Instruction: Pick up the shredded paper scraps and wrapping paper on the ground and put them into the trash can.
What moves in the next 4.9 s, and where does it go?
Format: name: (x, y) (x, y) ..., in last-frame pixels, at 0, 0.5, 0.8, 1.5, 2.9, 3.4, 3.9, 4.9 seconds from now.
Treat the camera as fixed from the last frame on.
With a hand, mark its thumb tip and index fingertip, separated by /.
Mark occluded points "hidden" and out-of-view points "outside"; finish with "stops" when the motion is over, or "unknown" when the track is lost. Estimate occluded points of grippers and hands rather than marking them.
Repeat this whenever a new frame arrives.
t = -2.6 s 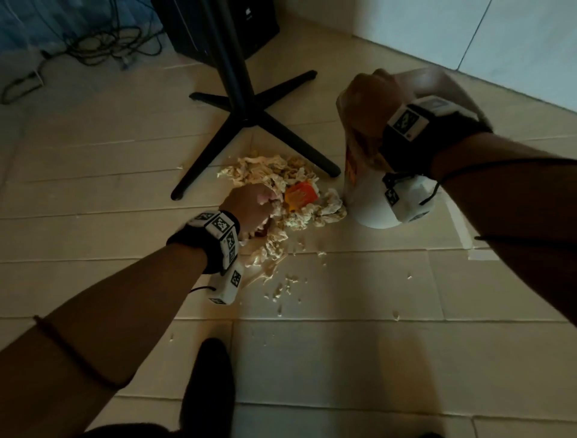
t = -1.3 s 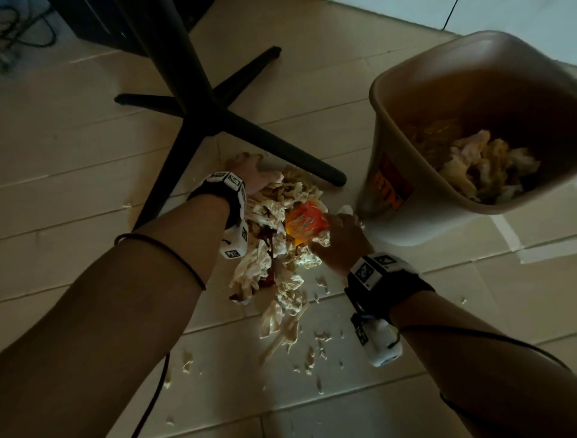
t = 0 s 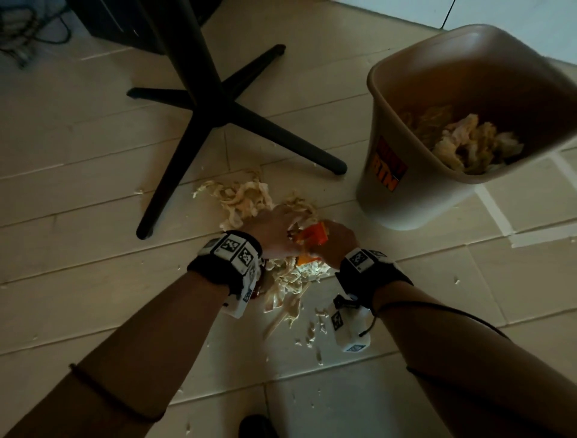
orange and red wrapper: (312, 240) (330, 282) stops
large bunch of shredded paper: (275, 212) (294, 228) (303, 238) (313, 237) (322, 168) (324, 183) (344, 122) hidden
left hand: (312, 254)/(307, 216) (321, 257)/(324, 224) (305, 242)/(314, 217) (297, 257)/(300, 228) (319, 209)/(310, 176) (324, 209)/(323, 164) (352, 152)/(325, 110) (295, 231)/(295, 214)
right hand: (303, 250)/(307, 233) (302, 268)/(306, 241) (310, 254)/(319, 237) (332, 227)/(334, 228) (324, 166)/(307, 170) (315, 179)/(310, 155) (328, 112)/(323, 97) (340, 58)/(339, 35)

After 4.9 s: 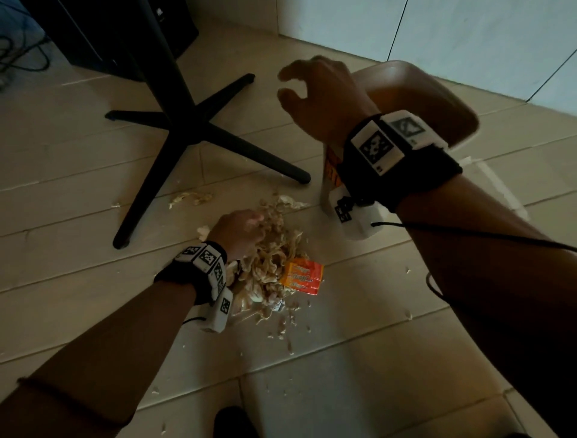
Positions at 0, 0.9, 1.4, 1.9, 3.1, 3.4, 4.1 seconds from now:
orange and red wrapper: (303, 276) (303, 276) (303, 276) (303, 276) (303, 276) (296, 275) (288, 255)
bunch of paper scraps with dark red wrapper: (269, 257) (269, 257) (269, 257) (244, 221) (251, 240) (251, 251) (215, 273)
left hand: (263, 231)/(263, 217) (239, 186)/(215, 172) (271, 185)/(273, 169) (266, 227)/(282, 213) (262, 219)/(265, 204) (274, 251)/(278, 217) (287, 257)/(290, 245)
right hand: (284, 83)/(285, 67) (275, 217)/(285, 196) (286, 222)/(287, 197) (286, 225)/(278, 222) (290, 246)/(292, 224) (305, 278)/(291, 232) (305, 249)/(304, 236)

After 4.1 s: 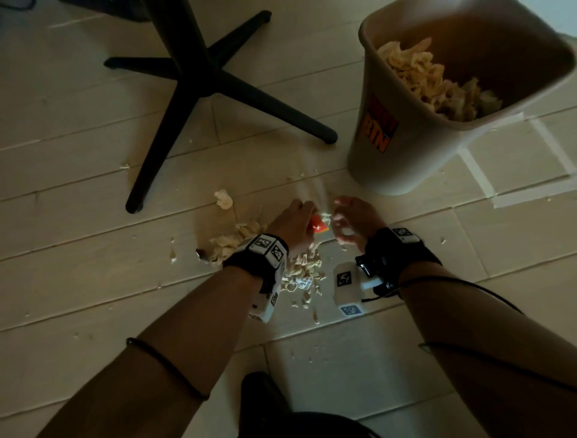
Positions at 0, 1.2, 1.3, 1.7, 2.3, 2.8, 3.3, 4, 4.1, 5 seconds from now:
orange and red wrapper: (317, 224) (353, 286) stops
bunch of paper scraps with dark red wrapper: (248, 242) (248, 242) (248, 242) (248, 242) (248, 242) (258, 267) (307, 265) (315, 267) (318, 266) (363, 261)
left hand: (313, 226)/(316, 212) (240, 201)/(231, 178) (242, 208)/(233, 190) (268, 203)/(269, 196) (287, 201)/(292, 182) (312, 267)/(298, 227) (299, 219)/(303, 219) (315, 204)/(318, 201) (315, 211)/(319, 208) (282, 208)/(280, 189)
right hand: (333, 217)/(331, 203) (309, 222)/(307, 228) (312, 218)/(314, 220) (330, 204)/(329, 181) (329, 237)/(325, 223) (338, 218)/(326, 219) (330, 217)/(324, 216) (307, 232)/(295, 239) (310, 231)/(300, 238) (355, 234)/(354, 240)

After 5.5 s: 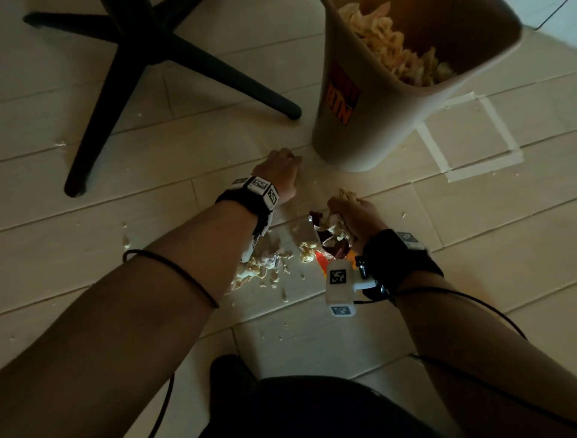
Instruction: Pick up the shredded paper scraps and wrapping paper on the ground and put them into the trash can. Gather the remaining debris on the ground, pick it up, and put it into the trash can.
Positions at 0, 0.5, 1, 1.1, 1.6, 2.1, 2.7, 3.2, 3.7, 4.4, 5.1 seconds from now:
orange and red wrapper: (325, 262) (325, 262) (343, 264) (335, 269) (309, 236) outside (411, 12) (384, 43) stops
bunch of paper scraps with dark red wrapper: (334, 228) (326, 177) (386, 97) (400, 82) (446, 9) (430, 44) stops
left hand: (288, 181)/(298, 161) (314, 233)/(305, 221) (334, 272)/(342, 245) (327, 266)/(335, 253) (304, 232)/(304, 227) outside (332, 3)/outside (124, 229)/(126, 207) (213, 262)/(211, 241) (237, 179)/(234, 153) (177, 204)/(185, 196)
right hand: (327, 208)/(327, 213) (315, 156)/(306, 161) (365, 75)/(349, 64) (375, 48)/(355, 38) outside outside outside (287, 176)/(283, 164) (264, 259)/(259, 244) (274, 162)/(277, 142) (256, 212)/(251, 198)

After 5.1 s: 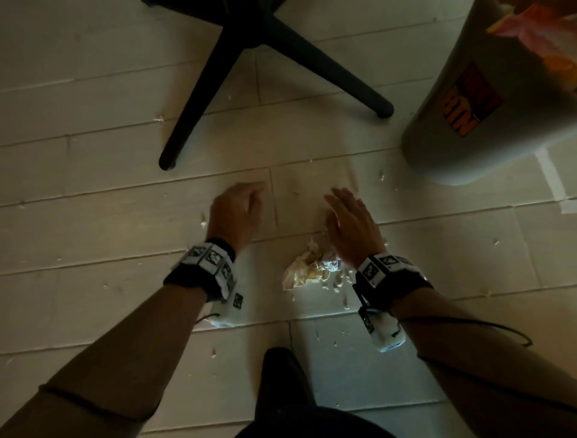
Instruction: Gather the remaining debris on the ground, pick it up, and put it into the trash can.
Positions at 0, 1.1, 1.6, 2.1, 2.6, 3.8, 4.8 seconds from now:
small clump of paper debris: (311, 268) (311, 268) (311, 268) (311, 268) (339, 263) (324, 265) (306, 272)
left hand: (258, 193)/(265, 186) (150, 146)/(148, 148) (230, 234)/(231, 228) (272, 179)/(265, 154) (338, 255)/(338, 231) (294, 248)/(285, 222) (254, 272)/(237, 244)
right hand: (331, 212)/(326, 197) (311, 184)/(310, 164) (301, 212)/(296, 201) (362, 184)/(373, 163) (347, 225)/(336, 213) (359, 235)/(367, 204) (327, 251)/(316, 233)

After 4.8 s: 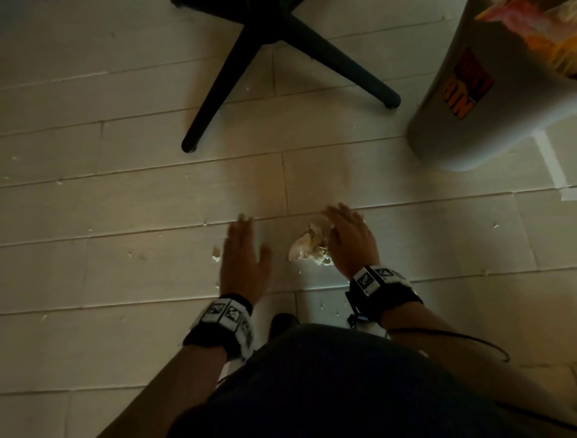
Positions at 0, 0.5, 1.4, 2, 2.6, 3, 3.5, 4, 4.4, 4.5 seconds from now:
small clump of paper debris: (313, 246) (312, 250) (331, 244) (342, 247) (341, 243) (321, 213) (508, 6) outside (554, 33) (565, 30)
left hand: (265, 243)/(251, 219) (321, 266)/(300, 232) (327, 260)/(313, 213) (350, 261)/(341, 220) (344, 247)/(340, 237) (334, 205)/(333, 206) outside outside outside/(563, 38) outside
right hand: (333, 226)/(323, 210) (326, 244)/(319, 228) (369, 235)/(360, 225) (351, 233)/(342, 232) (365, 234)/(349, 231) (362, 236)/(348, 230) (383, 198)/(367, 196) outside outside outside

